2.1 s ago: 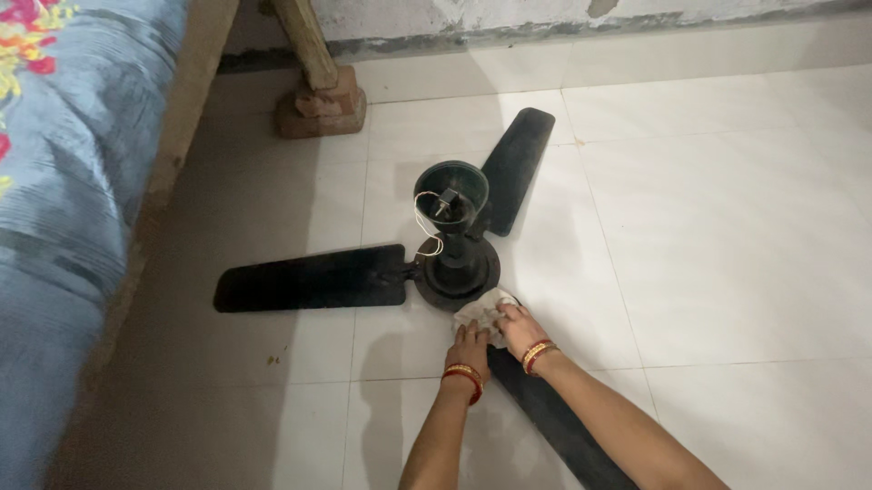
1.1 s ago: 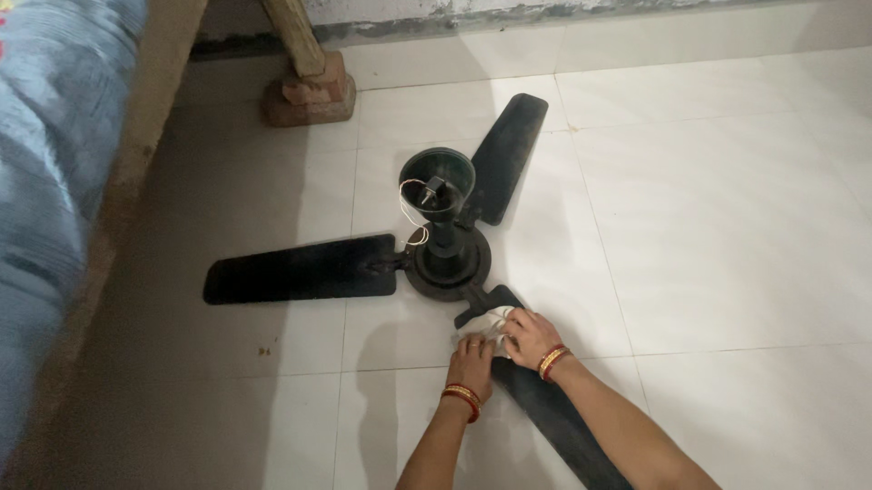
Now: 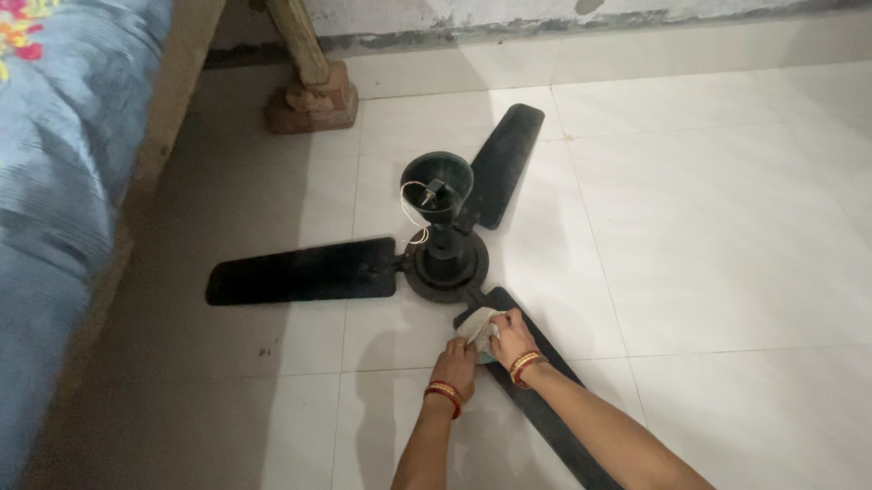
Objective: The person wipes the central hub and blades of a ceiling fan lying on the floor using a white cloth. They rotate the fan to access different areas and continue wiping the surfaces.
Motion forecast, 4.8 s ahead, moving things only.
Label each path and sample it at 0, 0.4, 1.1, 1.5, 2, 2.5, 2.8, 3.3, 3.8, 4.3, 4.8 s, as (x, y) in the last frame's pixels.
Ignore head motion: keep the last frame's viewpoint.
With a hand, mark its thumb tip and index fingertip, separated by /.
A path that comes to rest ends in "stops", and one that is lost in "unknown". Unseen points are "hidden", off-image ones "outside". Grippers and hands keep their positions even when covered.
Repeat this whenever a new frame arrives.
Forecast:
white cloth: (478, 331) (458, 361) (441, 261) (475, 247) (426, 298) (470, 262) (451, 261) (466, 234) (427, 251) (371, 252) (379, 246)
left hand: (467, 371)/(470, 347) (444, 362)/(443, 361) (443, 282)/(417, 246) (435, 312)/(409, 273) (436, 319)/(419, 279) (445, 324)/(426, 283) (449, 322)/(428, 277) (448, 311)/(435, 262) (401, 296)/(394, 258) (358, 266)/(363, 257) (365, 255)/(369, 246)
right hand: (493, 338)/(493, 319) (474, 366)/(459, 353) (463, 275)/(447, 260) (495, 249)/(491, 232) (453, 297)/(447, 291) (481, 268)/(474, 252) (476, 253)/(473, 238) (484, 230)/(493, 212) (429, 272)/(423, 250) (381, 268)/(372, 250) (382, 269)/(381, 258)

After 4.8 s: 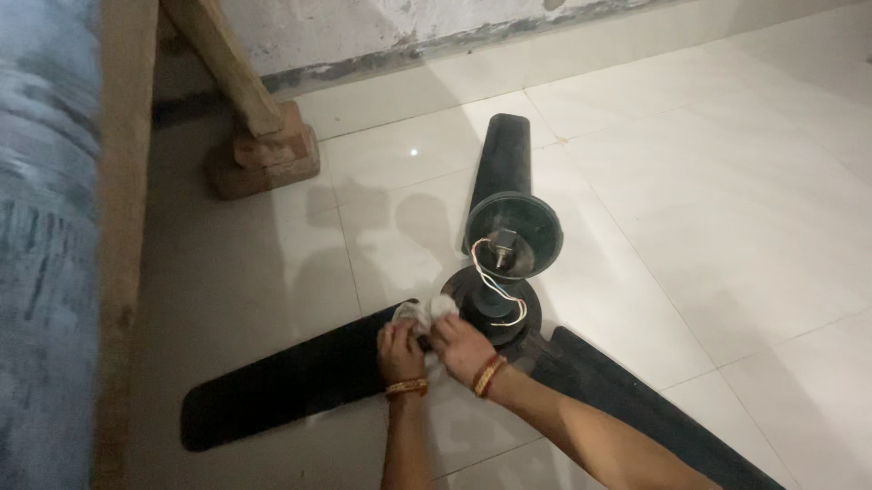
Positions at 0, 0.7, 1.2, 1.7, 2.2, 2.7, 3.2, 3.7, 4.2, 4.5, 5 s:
white cloth: (425, 318) (492, 354) (550, 322) (533, 339) (532, 365) (521, 286) (526, 301) (545, 328) (533, 344) (502, 346) (477, 343)
left hand: (407, 332)/(409, 320) (474, 377)/(483, 364) (506, 354)/(507, 335) (495, 379)/(499, 349) (504, 349)/(462, 310) (499, 347)/(466, 310) (496, 343)/(464, 305) (494, 343)/(459, 305) (482, 330)/(458, 306) (458, 309)/(456, 309) (467, 342)/(462, 308)
right hand: (441, 350)/(433, 334) (516, 389)/(502, 371) (516, 337)/(526, 302) (520, 364)/(511, 344) (548, 354)/(534, 347) (530, 289)/(514, 277) (535, 320)/(524, 291) (565, 315)/(542, 291) (525, 372)/(511, 346) (524, 364)/(499, 342) (496, 370)/(473, 349)

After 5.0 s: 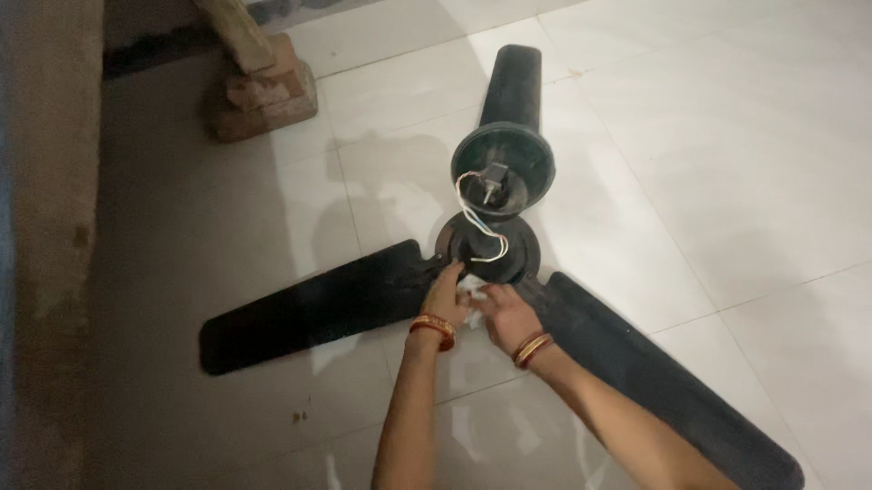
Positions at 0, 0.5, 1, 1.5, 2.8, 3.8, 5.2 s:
white cloth: (473, 291) (473, 305) (447, 218) (459, 205) (459, 293) (447, 302) (454, 249)
left hand: (464, 291)/(459, 257) (461, 284)/(462, 269) (455, 225)/(439, 204) (461, 208)/(465, 199) (481, 300)/(477, 286) (484, 311)/(483, 298) (452, 255)/(453, 237)
right hand: (492, 318)/(468, 298) (486, 289)/(524, 247) (480, 279)/(514, 237) (482, 277)/(513, 253) (482, 279)/(513, 243) (480, 280)/(514, 259) (484, 278)/(518, 250)

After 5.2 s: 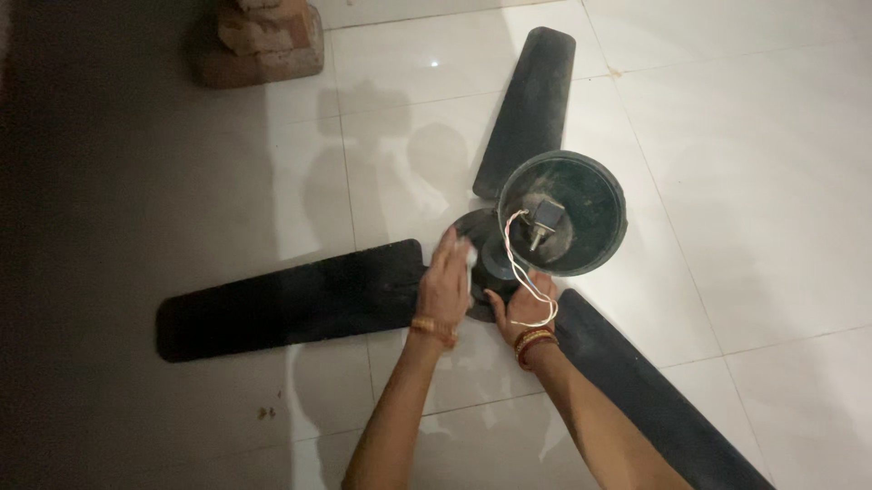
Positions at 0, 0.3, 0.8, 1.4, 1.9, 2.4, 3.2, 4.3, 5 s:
white cloth: (463, 259) (455, 223) (433, 267) (462, 313) (524, 323) (492, 362) (467, 230) (544, 306) (534, 302)
left hand: (460, 265)/(463, 244) (471, 219)/(482, 212) (462, 271)/(460, 248) (480, 336)/(485, 310) (521, 327)/(499, 292) (470, 279)/(468, 249) (487, 286)/(471, 239) (490, 277)/(470, 239) (470, 286)/(459, 238)
right hand: (489, 291)/(530, 266) (488, 291)/(530, 261) (490, 294)/(530, 264) (530, 319)/(560, 279) (533, 331)/(532, 298) (496, 368)/(483, 364) (520, 206)/(509, 189) (515, 341)/(506, 316) (491, 329)/(491, 315)

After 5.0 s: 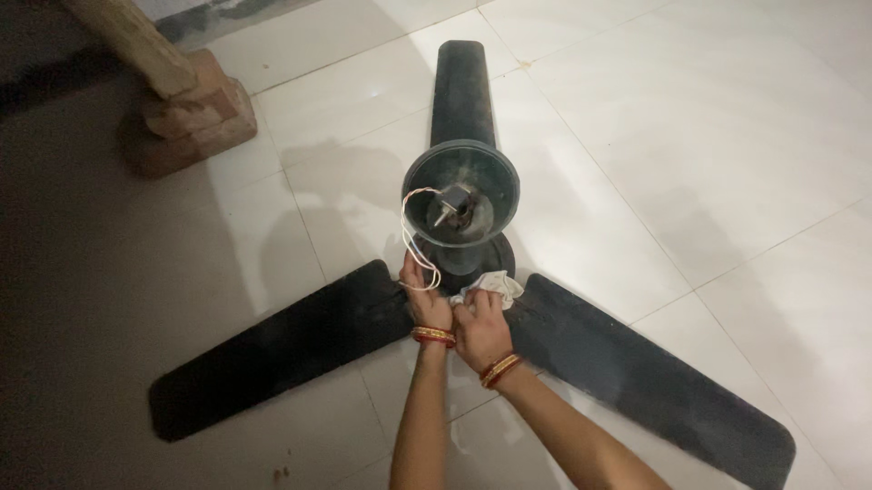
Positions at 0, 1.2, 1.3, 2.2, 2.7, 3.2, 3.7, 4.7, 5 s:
white cloth: (492, 289) (490, 357) (501, 291) (498, 267) (497, 256) (528, 311) (444, 325) (401, 290) (407, 312)
left hand: (435, 290)/(412, 249) (429, 291)/(412, 248) (429, 292)/(411, 249) (437, 291)/(421, 250) (444, 290)/(417, 250) (436, 290)/(420, 252) (396, 298)/(390, 281) (392, 301)/(387, 278) (393, 319)/(396, 306)
right hand: (460, 325)/(456, 312) (501, 338)/(488, 333) (522, 300)/(508, 285) (495, 243)/(476, 225) (508, 274)/(493, 255) (518, 348)/(493, 324) (432, 352)/(403, 343) (438, 284)/(481, 223) (442, 285)/(476, 231)

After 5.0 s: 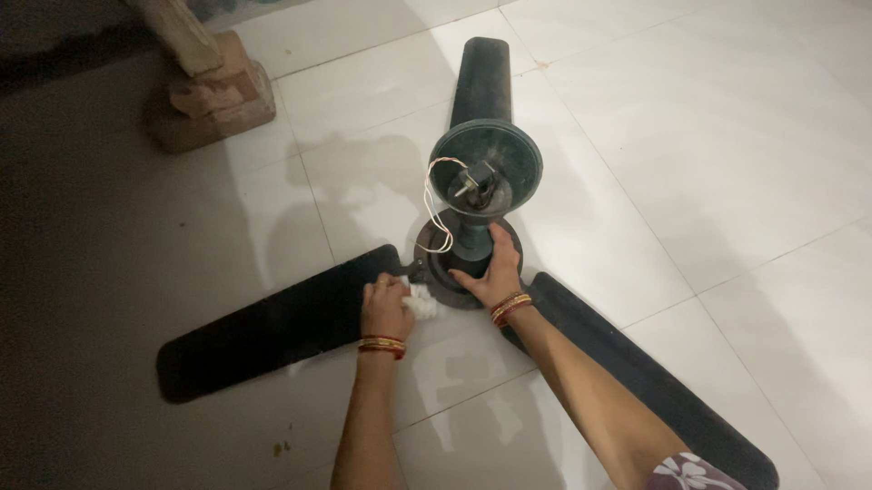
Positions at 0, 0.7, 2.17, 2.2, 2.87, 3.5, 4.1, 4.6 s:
white cloth: (417, 299) (423, 242) (383, 265) (383, 267) (358, 261) (342, 237) (368, 257) (352, 279)
left hand: (402, 305)/(406, 293) (413, 245)/(418, 237) (380, 300)/(393, 282) (383, 303)/(395, 285) (342, 274)/(347, 269) (335, 251)/(332, 232) (389, 271)/(383, 259) (361, 306)/(350, 299)

